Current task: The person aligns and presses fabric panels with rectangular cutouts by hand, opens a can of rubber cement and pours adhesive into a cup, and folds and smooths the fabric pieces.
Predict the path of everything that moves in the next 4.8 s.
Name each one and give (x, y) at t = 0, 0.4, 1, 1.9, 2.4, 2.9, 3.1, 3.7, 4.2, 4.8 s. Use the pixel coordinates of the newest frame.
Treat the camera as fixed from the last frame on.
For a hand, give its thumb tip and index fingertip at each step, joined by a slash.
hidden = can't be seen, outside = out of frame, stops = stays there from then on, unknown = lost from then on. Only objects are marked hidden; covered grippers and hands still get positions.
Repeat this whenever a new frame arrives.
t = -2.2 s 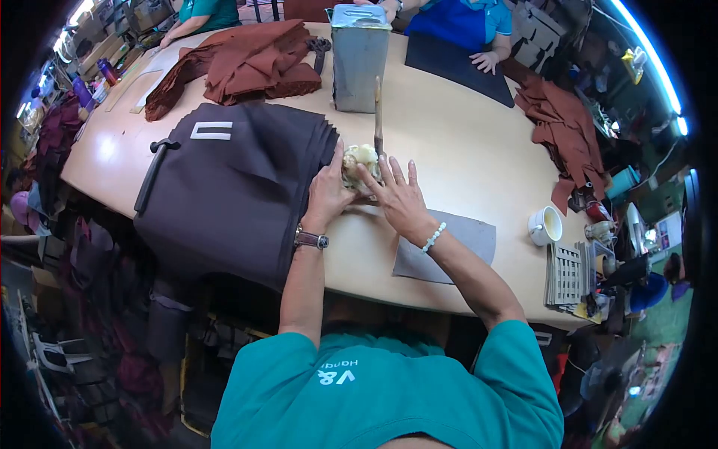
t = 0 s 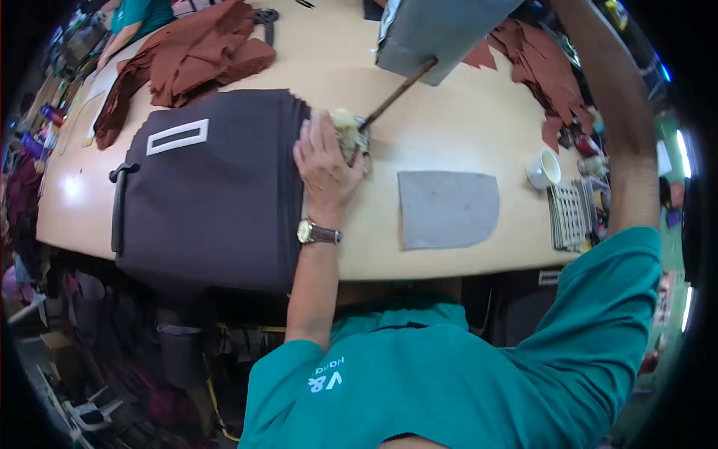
ABC rubber cement can: hidden (560, 143) (551, 195) (512, 179) (485, 176) (464, 169) (458, 166) (445, 166) (464, 168) (481, 185)
round metal can cap: hidden hidden (599, 198) (571, 173) (616, 133) (527, 227) stops
white glue cup: (543, 169) (543, 169) (543, 169) (543, 169) (543, 169) (543, 169) (543, 169) (525, 194) stops
wooden-handled glue brush: hidden (411, 134) (373, 73) (373, 73) (373, 73) (373, 73) (373, 73) (373, 73) (373, 73) hidden
glue-encrusted brush rest: hidden (347, 146) (367, 145) (367, 145) (367, 145) (367, 145) (367, 145) hidden hidden hidden

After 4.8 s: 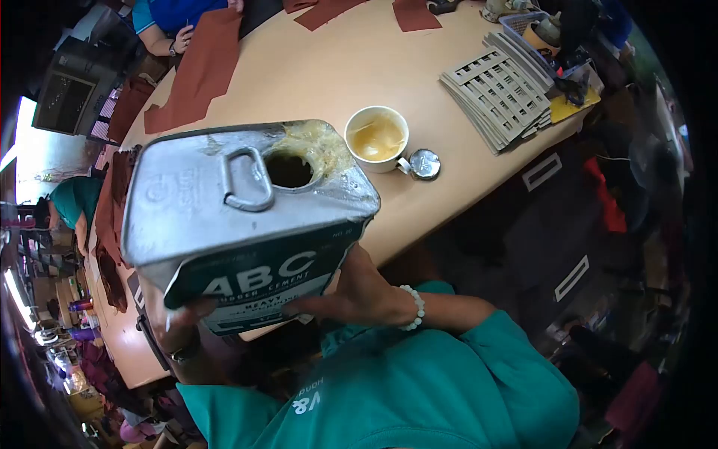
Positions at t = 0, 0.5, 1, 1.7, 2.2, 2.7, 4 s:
ABC rubber cement can: (249, 224) (295, 200) (304, 196) (310, 181) (311, 182) (309, 183) (283, 168)
left hand: (211, 300)/(188, 238) (255, 213)/(228, 127) (283, 186)/(240, 109) (292, 168)/(253, 86) (294, 169)/(256, 82) (291, 170)/(248, 88) (219, 237)/(213, 179)
right hand: (292, 306)/(306, 212) (298, 270)/(318, 197) (299, 260)/(323, 193) (301, 252)/(319, 189) (300, 251)/(320, 191) (300, 252)/(322, 188) (314, 241)/(362, 147)

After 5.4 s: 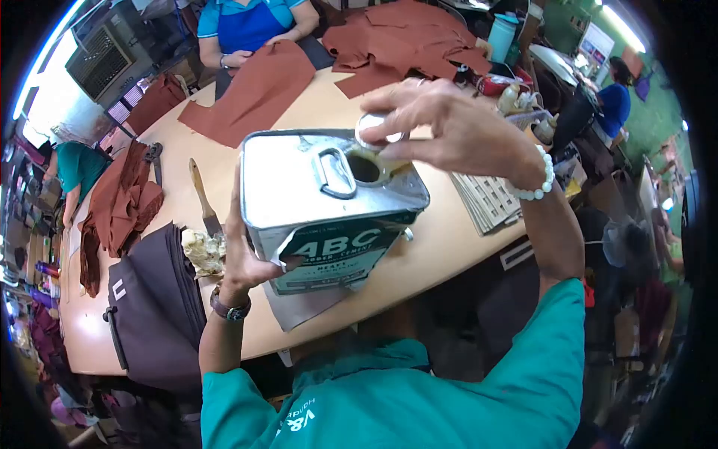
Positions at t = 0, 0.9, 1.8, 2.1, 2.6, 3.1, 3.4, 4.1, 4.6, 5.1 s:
ABC rubber cement can: (331, 211) (330, 212) (304, 209) (293, 211) (300, 213) (311, 220) (303, 222) (290, 234) (303, 232) (292, 233)
round metal can cap: (377, 130) (391, 136) (416, 160) (416, 195) (448, 192) (328, 173) (298, 178) (297, 199) (289, 207) (291, 202)
left hand: (294, 259)/(248, 174) (292, 266)/(245, 168) (269, 275)/(259, 238) (261, 279)/(251, 243) (266, 276)/(257, 243) (287, 278)/(241, 211) (284, 285)/(231, 199) (276, 305)/(224, 213) (272, 306)/(245, 225) (253, 310)/(227, 224)
right hand: (392, 156)/(374, 138) (409, 154)/(389, 143) (417, 174)/(408, 162) (416, 209)/(408, 201) (450, 203)/(445, 187) (344, 187)/(329, 175) (320, 198)/(298, 185) (324, 220)/(303, 207) (315, 225)/(298, 210) (327, 283)/(303, 206)

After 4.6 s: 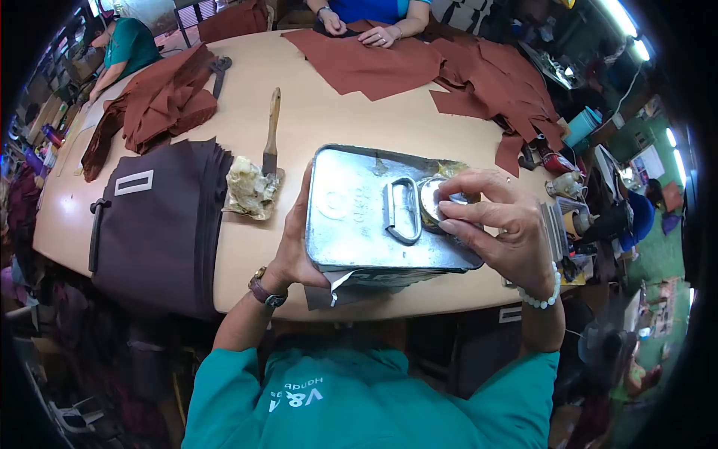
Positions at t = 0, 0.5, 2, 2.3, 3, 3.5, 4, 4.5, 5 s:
ABC rubber cement can: (390, 219) (390, 217) (469, 359) (505, 388) (469, 350) (444, 331) hidden hidden hidden
round metal can cap: (440, 200) (436, 195) (552, 338) (556, 396) (483, 336) hidden hidden hidden hidden
left hand: (332, 280)/(323, 184) (323, 280)/(309, 174) (449, 390)/(467, 330) (463, 417)/(523, 363) (444, 328)/(459, 294) (430, 312)/(444, 277) (425, 317)/(419, 281) (433, 317)/(427, 271) (428, 325)/(419, 278)
right hand: (453, 228)/(448, 207) (437, 283)/(445, 204) (555, 359)/(581, 297) (558, 395)/(567, 365) (468, 351)/(474, 354) (428, 341)/(433, 334) (407, 324)/(413, 314) stops

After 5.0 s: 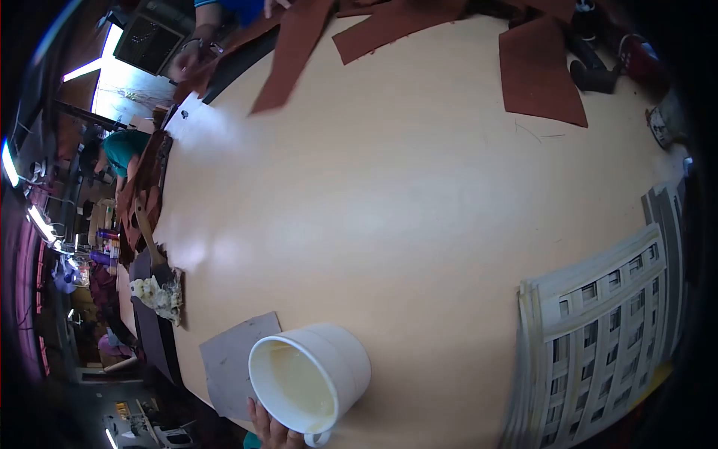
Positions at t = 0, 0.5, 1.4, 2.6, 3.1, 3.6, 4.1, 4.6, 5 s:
white glue cup: (309, 378) (309, 378) (309, 378) (287, 318) (309, 313) stops
dark fabric panel with rectangular cutout: (151, 326) (151, 326) (151, 326) (130, 347) (173, 379) (208, 386) (220, 396) (232, 411) (225, 404)
left hand: outside/(294, 422) outside/(295, 430) (165, 322)/(154, 310) (122, 323)/(126, 321) (212, 420)/(212, 412) (228, 420)/(196, 388) (231, 411)/(199, 379) (226, 418)/(203, 396) (236, 410)/(215, 376)
right hand: (456, 373)/(466, 361) (457, 386)/(467, 373) outside (267, 383)/outside (187, 387)/(196, 365) (277, 387)/(282, 375) (319, 434)/outside outside (310, 412)/(294, 443)

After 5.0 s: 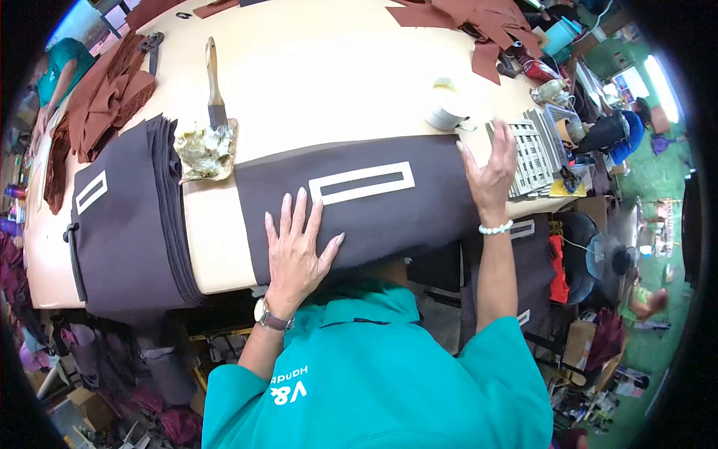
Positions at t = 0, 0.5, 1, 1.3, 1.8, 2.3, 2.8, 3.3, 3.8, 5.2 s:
right hand: (460, 144)/(493, 116) (436, 107)/(459, 88) (460, 169)/(444, 147) (422, 209)/(401, 176) (411, 209)/(412, 177) (420, 197)/(410, 161) (405, 201)/(394, 166) (369, 209)/(359, 171) (334, 215)/(319, 180) (441, 122)/(499, 90)

